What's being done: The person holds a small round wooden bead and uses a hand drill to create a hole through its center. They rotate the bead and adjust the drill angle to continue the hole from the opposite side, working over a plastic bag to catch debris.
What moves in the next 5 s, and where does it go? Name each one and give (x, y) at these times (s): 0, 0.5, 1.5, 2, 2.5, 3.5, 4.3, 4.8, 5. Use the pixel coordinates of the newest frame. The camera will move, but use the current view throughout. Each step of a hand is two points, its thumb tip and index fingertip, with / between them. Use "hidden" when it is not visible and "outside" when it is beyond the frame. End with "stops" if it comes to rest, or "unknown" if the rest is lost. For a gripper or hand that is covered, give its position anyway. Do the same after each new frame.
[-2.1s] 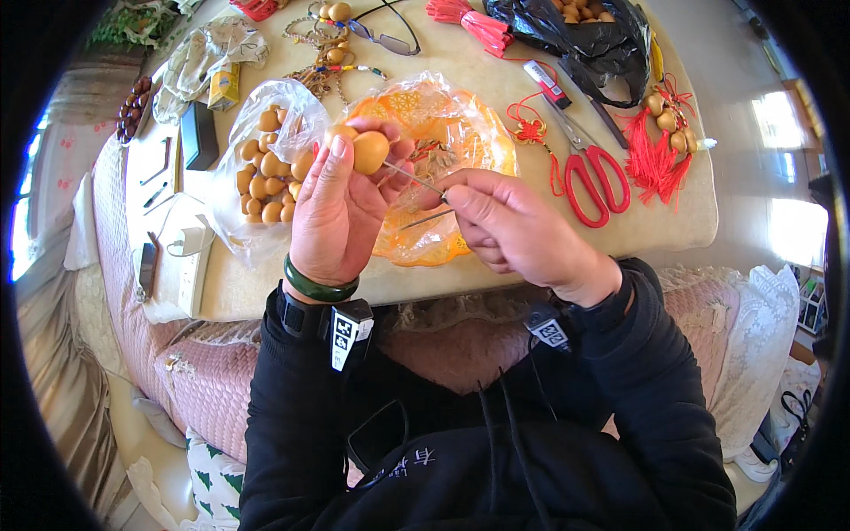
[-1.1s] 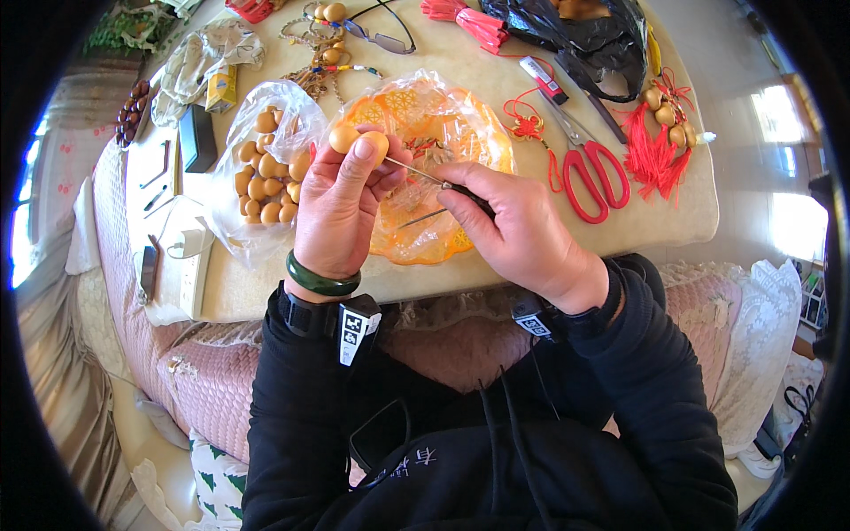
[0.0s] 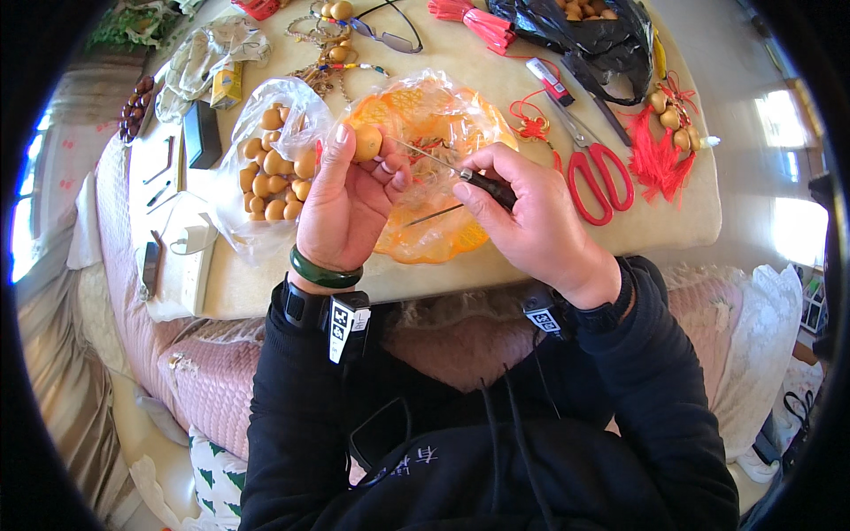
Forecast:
small tan gourd-shaped bead: (363, 142) (357, 143) (372, 142) (374, 140) (369, 156) (352, 167) (343, 174) (347, 172) (353, 173)
black-handled hand drill (awl): (465, 174) (459, 176) (458, 174) (459, 174) (448, 187) (438, 199) (433, 214) (434, 215) (432, 207)
left hand: (339, 131)/(374, 133) (329, 130)/(373, 132) (347, 136)/(392, 125) (366, 142)/(396, 122) (342, 136)/(374, 128) (327, 144)/(350, 147) (323, 148)/(347, 159) stops
right hand: (460, 191)/(466, 173) (470, 190)/(463, 169) (469, 189)/(466, 164) (468, 190)/(468, 166) (459, 202)/(453, 177) (441, 215)/(439, 199) (441, 211)/(437, 222) (439, 221)/(433, 212) (429, 220)/(433, 208)

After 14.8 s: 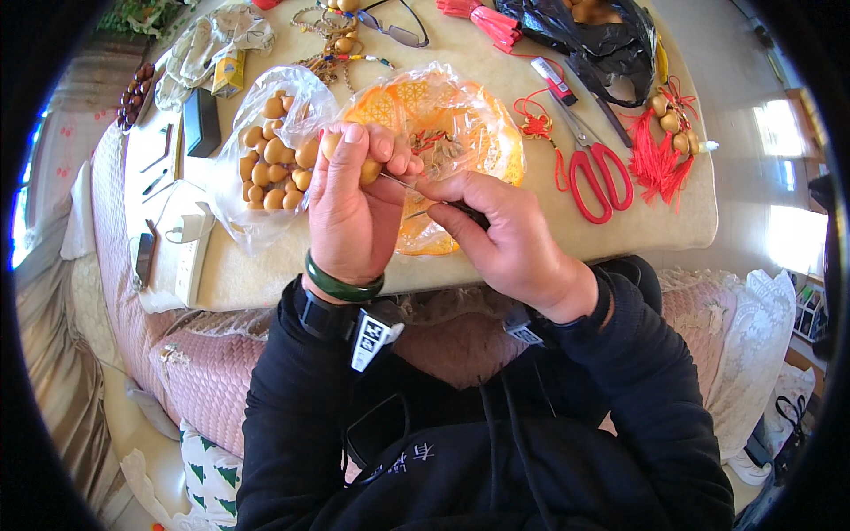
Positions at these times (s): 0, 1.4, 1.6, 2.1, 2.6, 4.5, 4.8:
right hand: (432, 212)/(426, 195) (437, 207)/(419, 191) (435, 203)/(418, 177) (441, 207)/(418, 194) (436, 210)/(424, 178) (438, 211)/(421, 195) (438, 205)/(419, 179)

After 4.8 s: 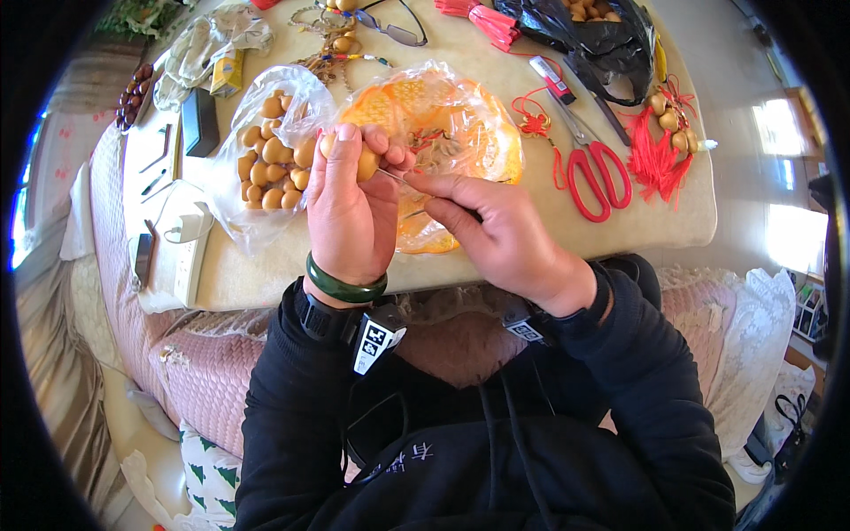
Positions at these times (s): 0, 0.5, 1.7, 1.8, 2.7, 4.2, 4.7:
small tan gourd-shaped bead: (361, 159) (355, 160) (358, 160) (359, 159) (361, 154) (369, 135) (375, 127)
black-handled hand drill (awl): (430, 195) (432, 202) (427, 195) (428, 195) (432, 190) (451, 187) (455, 178)
left hand: (343, 130)/(357, 134) (335, 131)/(353, 142) (338, 133)/(351, 137) (341, 134)/(352, 138) (340, 134)/(356, 132) (347, 132)/(381, 113) (353, 126)/(396, 102)
right hand: (436, 204)/(418, 177) (442, 209)/(416, 196) (430, 200)/(406, 179) (435, 194)/(409, 172) (433, 195)/(407, 165) (456, 183)/(437, 203) (456, 185)/(445, 191)

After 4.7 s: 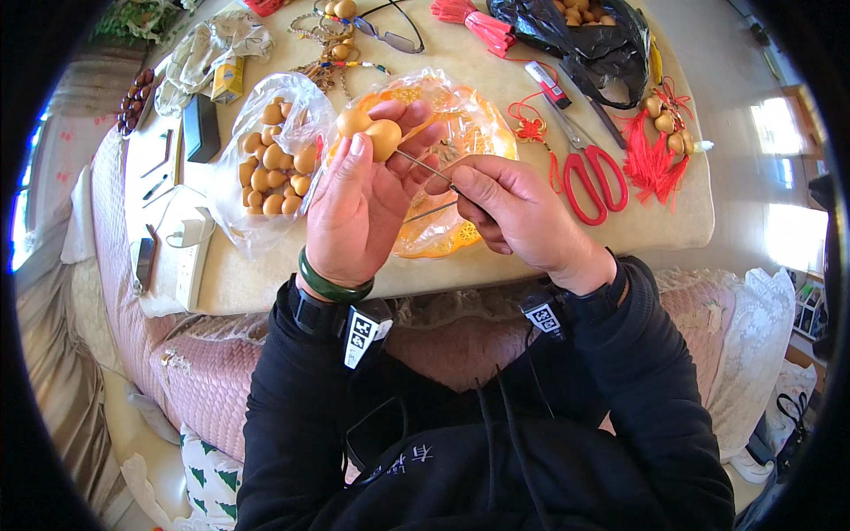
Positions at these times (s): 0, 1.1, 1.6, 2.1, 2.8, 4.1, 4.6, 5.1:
small tan gourd-shaped bead: (373, 134) (360, 141) (395, 147) (400, 147) (375, 150) (377, 157) (373, 165) (357, 164)
black-handled hand drill (awl): (452, 183) (475, 134) (522, 120) (516, 124) (451, 176) (449, 192) (434, 198) (433, 196)
left hand: (352, 133)/(393, 109) (328, 130)/(370, 112) (426, 157)/(418, 129) (428, 156)/(413, 120) (346, 136)/(381, 127) (356, 134)/(378, 132) (352, 139)/(371, 145) (332, 136)/(349, 144)
right hand: (453, 191)/(442, 196) (486, 151)/(460, 123) (507, 130)/(507, 111) (506, 129)/(510, 112) (453, 186)/(441, 161) (452, 201)/(438, 178) (438, 209)/(427, 186) (435, 212)/(424, 188)

